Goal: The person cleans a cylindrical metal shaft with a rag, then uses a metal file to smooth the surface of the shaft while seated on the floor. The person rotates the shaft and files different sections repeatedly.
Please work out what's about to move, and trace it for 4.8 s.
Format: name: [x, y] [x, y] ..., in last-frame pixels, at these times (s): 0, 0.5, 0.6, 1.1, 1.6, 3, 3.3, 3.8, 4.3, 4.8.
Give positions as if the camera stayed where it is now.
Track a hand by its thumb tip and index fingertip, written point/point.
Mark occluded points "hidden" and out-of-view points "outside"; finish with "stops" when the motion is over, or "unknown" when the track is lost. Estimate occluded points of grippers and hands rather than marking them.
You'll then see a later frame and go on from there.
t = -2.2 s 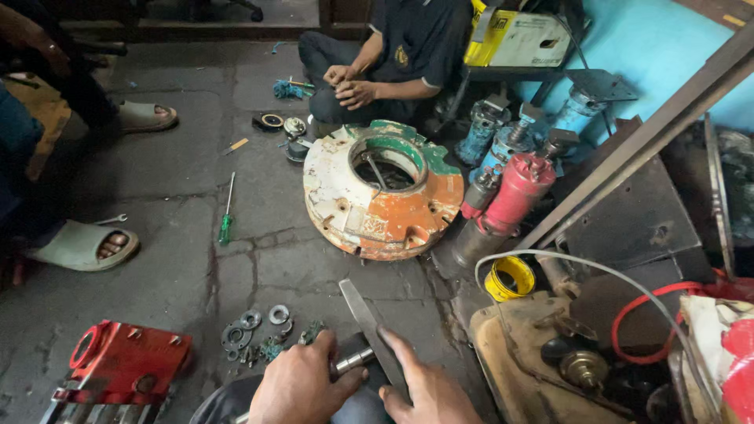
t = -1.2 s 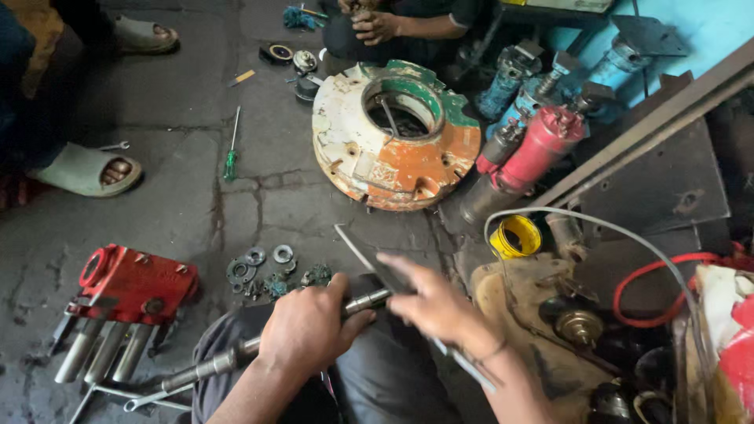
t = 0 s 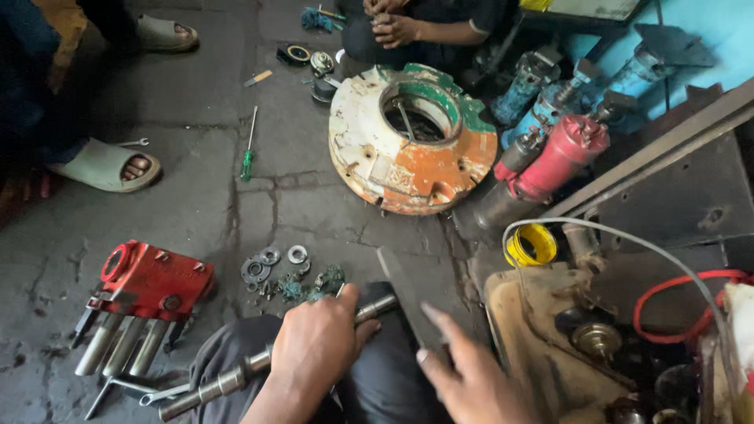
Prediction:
cylindrical steel shaft: [272, 356] [271, 351] [271, 353] [272, 349] [269, 351] [272, 347] [270, 337] [272, 343] [286, 350] [268, 355]
flat metal file: [429, 338] [418, 342] [413, 333] [422, 332] [413, 346] [410, 344] [431, 336] [434, 342] [443, 343] [433, 339]
left hand: [379, 323]/[349, 301] [377, 327]/[348, 308] [377, 330]/[351, 309] [379, 329]/[348, 315] [376, 326]/[346, 312] [377, 324]/[346, 308] [376, 318]/[345, 299] [379, 321]/[344, 304] [380, 330]/[353, 306] [374, 316]/[334, 314]
right hand: [421, 349]/[426, 299] [415, 335]/[421, 302] [402, 323]/[412, 296] [405, 319]/[405, 280] [397, 343]/[401, 284] [400, 351]/[395, 286] [414, 347]/[406, 278] [428, 354]/[426, 294] [436, 347]/[448, 319] [427, 349]/[443, 304]

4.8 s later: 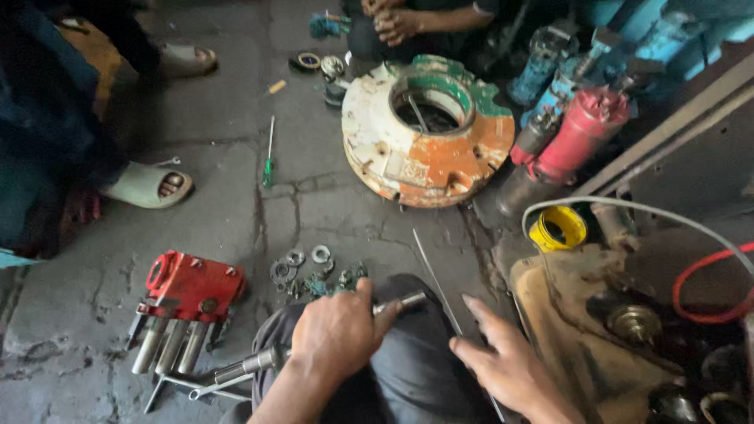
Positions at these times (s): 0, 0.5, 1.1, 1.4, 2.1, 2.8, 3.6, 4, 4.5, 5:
flat metal file: [459, 331] [449, 332] [428, 322] [458, 308] [423, 329] [437, 308] [421, 302] [418, 316] [422, 316] [431, 322]
right hand: [453, 341]/[469, 297] [439, 345]/[449, 294] [420, 328]/[420, 270] [449, 316]/[454, 264] [414, 346]/[420, 281] [424, 295]/[425, 262] [418, 322]/[415, 269] [413, 328]/[416, 278] [410, 321]/[413, 264] [415, 317]/[420, 276]

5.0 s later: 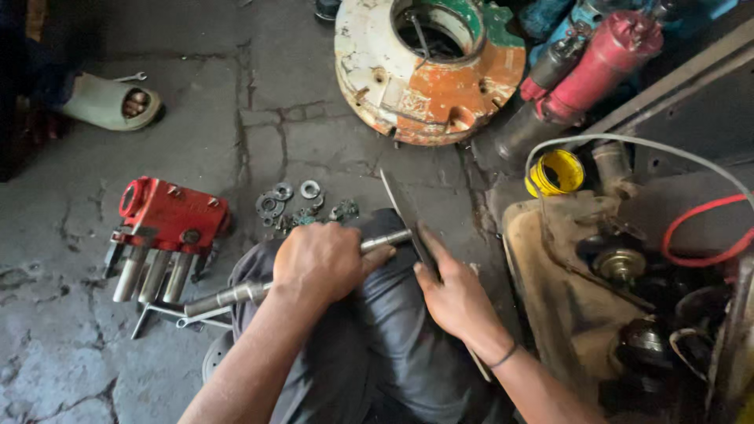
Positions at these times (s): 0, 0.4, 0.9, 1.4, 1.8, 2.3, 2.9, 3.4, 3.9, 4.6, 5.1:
flat metal file: [431, 270] [422, 260] [417, 251] [414, 248] [413, 237] [447, 299] [422, 265] [409, 242] [482, 279] [435, 279] [434, 270]
left hand: [392, 253]/[344, 258] [391, 250]/[343, 253] [389, 251]/[343, 253] [388, 246]/[343, 247] [391, 251]/[346, 254] [390, 241]/[341, 249] [387, 244]/[340, 246] [389, 251]/[345, 255] [387, 247]/[337, 238] [395, 247]/[357, 252] [393, 248]/[353, 246]
right hand: [415, 264]/[423, 222] [418, 279]/[427, 231] [413, 268]/[420, 217] [407, 261]/[415, 208] [410, 260]/[417, 209] [436, 291]/[440, 250] [417, 276]/[425, 227] [407, 262]/[413, 213] [470, 285]/[483, 246] [425, 290]/[435, 235] [427, 278]/[440, 233]

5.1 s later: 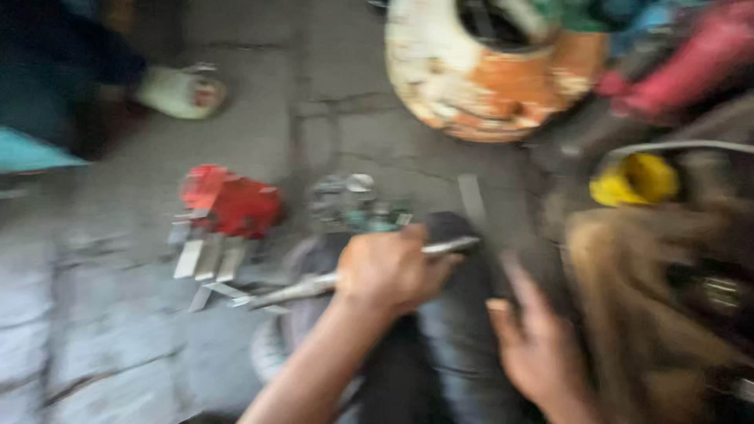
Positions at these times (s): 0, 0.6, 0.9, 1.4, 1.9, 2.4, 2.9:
cylindrical steel shaft: [348, 277] [358, 276] [364, 271] [374, 273] [359, 269] [346, 259] [345, 256]
flat metal file: [501, 289] [486, 269] [487, 265] [496, 266] [487, 253] [475, 261] [478, 270]
left hand: [456, 260]/[412, 254] [459, 260]/[418, 254] [463, 260]/[421, 250] [467, 266]/[427, 254] [459, 256]/[425, 248] [456, 254]/[414, 229] [454, 246]/[417, 226]
right hand: [492, 296]/[510, 248] [477, 277]/[482, 225] [480, 278]/[486, 227] [487, 279]/[498, 231] [479, 268]/[491, 217] [467, 277]/[481, 222] [467, 277]/[481, 218]

